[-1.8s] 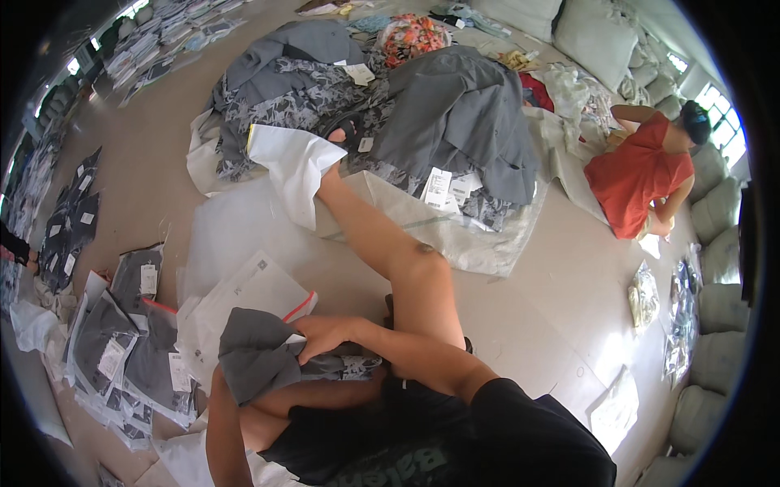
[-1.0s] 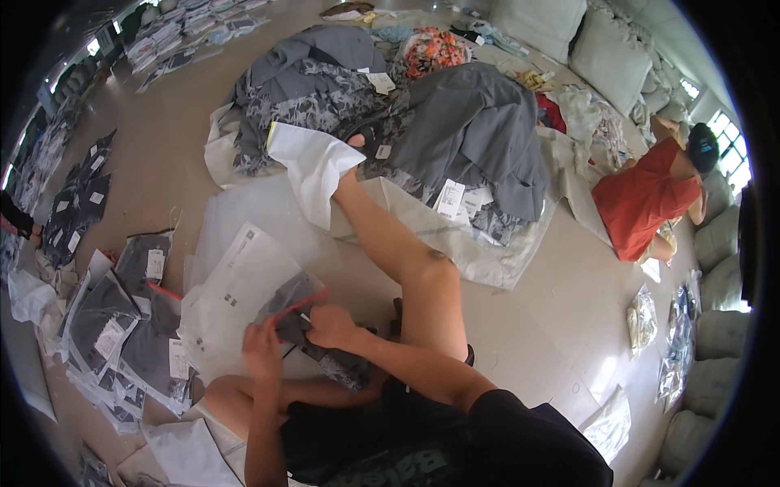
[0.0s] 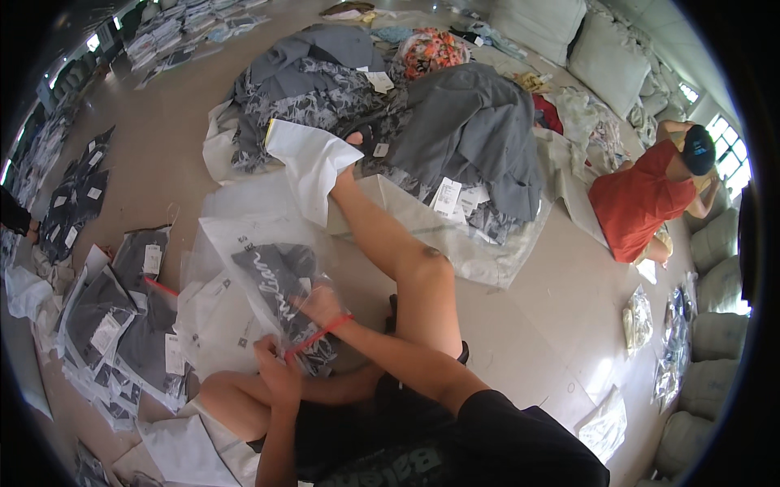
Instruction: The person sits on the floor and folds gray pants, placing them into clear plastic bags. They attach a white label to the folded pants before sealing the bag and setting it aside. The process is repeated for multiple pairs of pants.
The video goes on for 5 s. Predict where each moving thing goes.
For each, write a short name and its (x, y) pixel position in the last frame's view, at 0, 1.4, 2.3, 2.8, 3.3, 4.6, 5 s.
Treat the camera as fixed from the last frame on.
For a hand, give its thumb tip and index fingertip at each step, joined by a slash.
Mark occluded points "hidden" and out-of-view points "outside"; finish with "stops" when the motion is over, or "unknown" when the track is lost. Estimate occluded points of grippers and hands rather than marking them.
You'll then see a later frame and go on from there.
gray garment with patterned cuffs: (286, 296) (283, 287) (273, 284) (273, 288) (278, 284) (214, 284) (67, 305)
clear bag with red zipper: (268, 280) (279, 292) (273, 288) (272, 289) (276, 289) (210, 291) (74, 311)
left hand: (286, 353)/(276, 340) (296, 367)/(290, 369) (279, 349)/(278, 347) (337, 321)/(330, 317) (320, 330)/(321, 324) (186, 284)/(182, 274) (58, 337)/(56, 335)
right hand: (290, 296)/(306, 286) (293, 351)/(279, 318) (340, 304)/(349, 310) (339, 306)/(348, 308) (339, 295)/(355, 301) (313, 295)/(311, 288) (309, 317)/(307, 315)

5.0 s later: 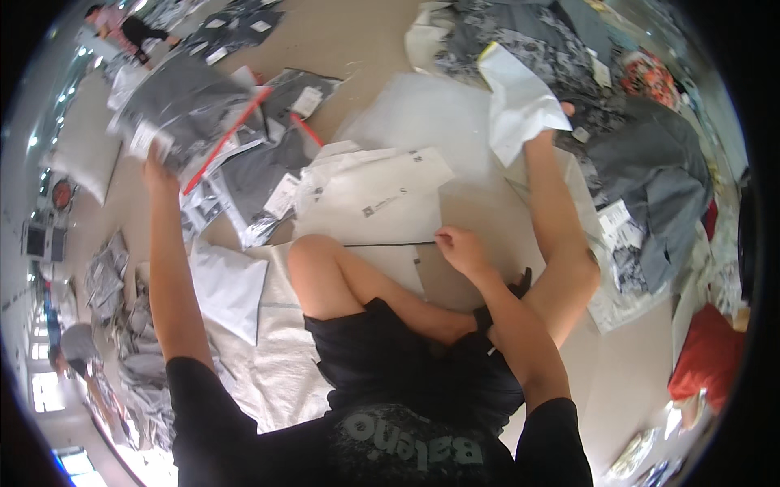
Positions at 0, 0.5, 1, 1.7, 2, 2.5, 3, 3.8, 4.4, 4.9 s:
gray garment with patterned cuffs: (183, 112) (168, 170) stops
clear bag with red zipper: (189, 119) (173, 169) stops
gray garment with patterned cuffs: (652, 158) (652, 158) (658, 166) (656, 157) (655, 77) (372, 198) (411, 176) (391, 179) (375, 128) (388, 98)
left hand: (157, 136)/(155, 134) (372, 216)/(368, 193) (384, 207)/(380, 199) (329, 243)/(327, 243) (309, 208)/(315, 208) (301, 186)/(317, 174) (396, 252)/(399, 237) (328, 157)/(324, 150) outside outside/(234, 1)
right hand: (439, 237)/(437, 234) (517, 163)/(518, 151) (642, 161)/(649, 173) (650, 135)/(646, 133) (608, 20)/(591, 13) (495, 159)/(492, 168) (466, 222)/(456, 214) (472, 158)/(476, 149) outside outside

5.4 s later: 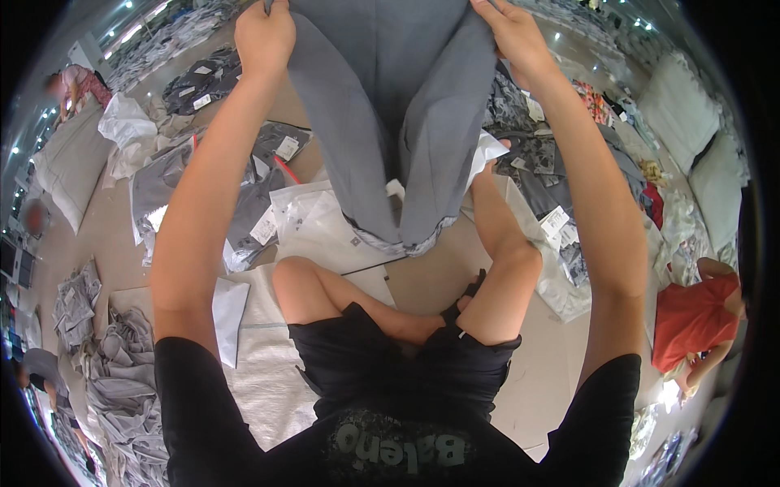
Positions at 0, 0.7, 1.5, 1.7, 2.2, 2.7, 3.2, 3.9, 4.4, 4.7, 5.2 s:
gray garment with patterned cuffs: (392, 103) (371, 137) (405, 209) (407, 207) (402, 202) (407, 204) (399, 195) (413, 254) stops
left hand: (279, 2)/(278, 8) (377, 20)/outside (385, 240)/(377, 228) (401, 245)/(398, 228) (381, 237)/(387, 229) (416, 231)/(414, 219) (412, 230)/(413, 216) (364, 236)/(363, 239) (362, 267)/(357, 258) (372, 274)/(362, 257) (366, 244)/(358, 239)
right hand: (477, 3)/(466, 18) outside (425, 229)/(444, 226) (431, 247)/(444, 230) (385, 260)/(401, 236) (438, 165)/(442, 155) (399, 143)/(403, 146) (452, 230)/(454, 214) (417, 228)/(423, 203) (384, 265)/(385, 237) (389, 249)/(391, 228)

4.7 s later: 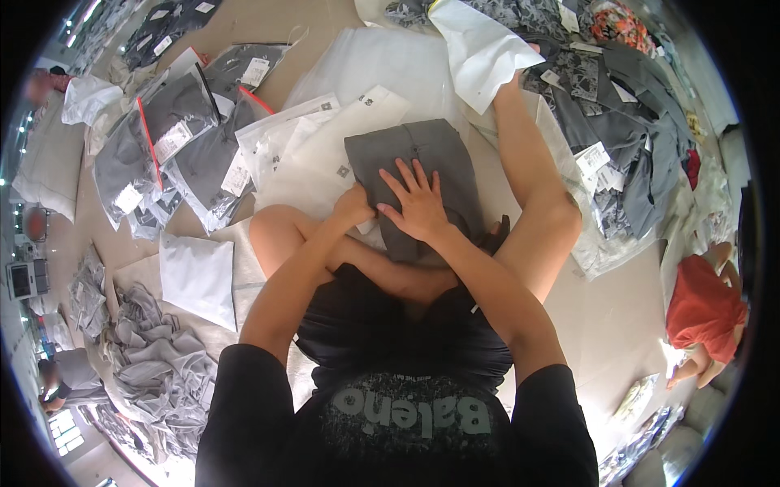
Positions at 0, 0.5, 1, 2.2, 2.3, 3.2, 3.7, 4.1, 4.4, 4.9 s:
gray garment with patterned cuffs: (412, 185) (414, 185) (413, 186) (411, 183) (425, 175) (495, 173) (446, 196) (406, 239) (400, 215) (401, 188)
clear bag with black zipper: (331, 149) (331, 149) (331, 149) (331, 149) (348, 156) (288, 84) (378, 230) (362, 166) (348, 145) (373, 141)
left hand: (372, 211)/(360, 189) (362, 179)/(352, 172) (390, 186)/(370, 173) (399, 203)/(397, 196) (378, 213)/(371, 201) (278, 67)/(263, 28) (408, 197)/(404, 202) (350, 162)/(355, 161) (351, 180)/(360, 166) (408, 197)/(422, 180)
right hand: (384, 207)/(384, 172) (390, 184)/(392, 157) (435, 170)/(442, 163) (414, 183)/(427, 170) (427, 171)/(437, 164) (496, 171)/(477, 155) (468, 198)/(446, 168) (414, 240)/(399, 223) (411, 215)/(405, 207) (402, 189)/(414, 184)

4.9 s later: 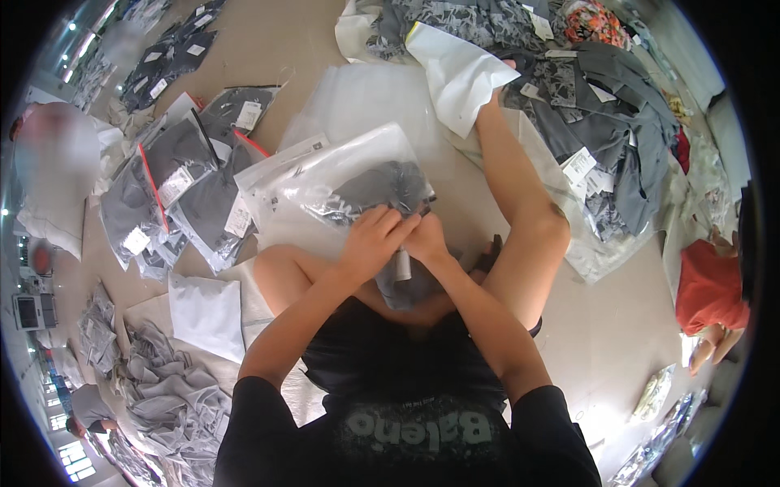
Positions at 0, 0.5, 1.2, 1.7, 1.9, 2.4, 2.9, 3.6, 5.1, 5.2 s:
gray garment with patterned cuffs: (392, 219) (412, 207) (417, 187) (395, 165) (401, 167) (385, 170) (372, 171) (366, 139) (394, 191) (395, 193)
clear bag with black zipper: (353, 183) (382, 190) (407, 189) (386, 154) (390, 154) (377, 160) (367, 164) (366, 143) (393, 190) (394, 193)
left hand: (398, 228)/(409, 211) (391, 247)/(397, 234) (394, 271)/(386, 265) (374, 227)/(372, 215) (370, 231)/(368, 224) (358, 240)/(357, 236) (355, 239)/(353, 235) (316, 210)/(317, 204) (360, 173)/(353, 186) (362, 175)/(356, 184)
right hand: (393, 221)/(405, 214) (413, 207)/(418, 194) (417, 182)/(427, 166) (401, 188)/(418, 156) (381, 214)/(371, 189) (387, 207)/(395, 172) (401, 245)/(402, 220) (420, 180)/(423, 194) (371, 183)/(382, 149) (373, 186)/(383, 151)

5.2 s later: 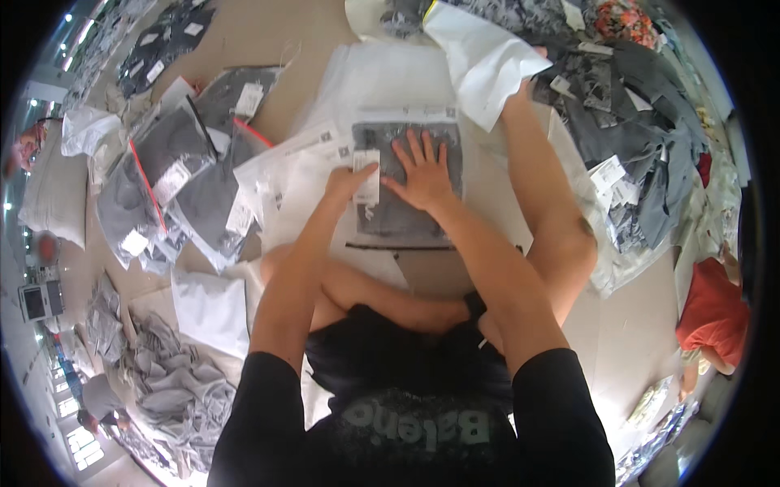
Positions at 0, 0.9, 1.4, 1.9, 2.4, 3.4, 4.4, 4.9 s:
gray garment with patterned cuffs: (407, 179) (112, 184) stops
clear bag with black zipper: (407, 179) (112, 184) stops
gray garment with patterned cuffs: (646, 112) (653, 102) (655, 86) (524, 85) (336, 193) (242, 332) (317, 366) (292, 287)
left hand: (374, 166)/(367, 175) (146, 233)/(146, 225) (206, 283)/(202, 273) (317, 149)/(360, 136) (318, 223)/(310, 213) (207, 193)/(116, 131) (152, 168)/(151, 129) (126, 113)/(142, 120)
right hand: (386, 180)/(398, 141) (651, 88)/(665, 88) (685, 79)/(679, 71) (398, 267)/(376, 243) (413, 243)/(394, 233) outside (567, 59)/(612, 93) unknown

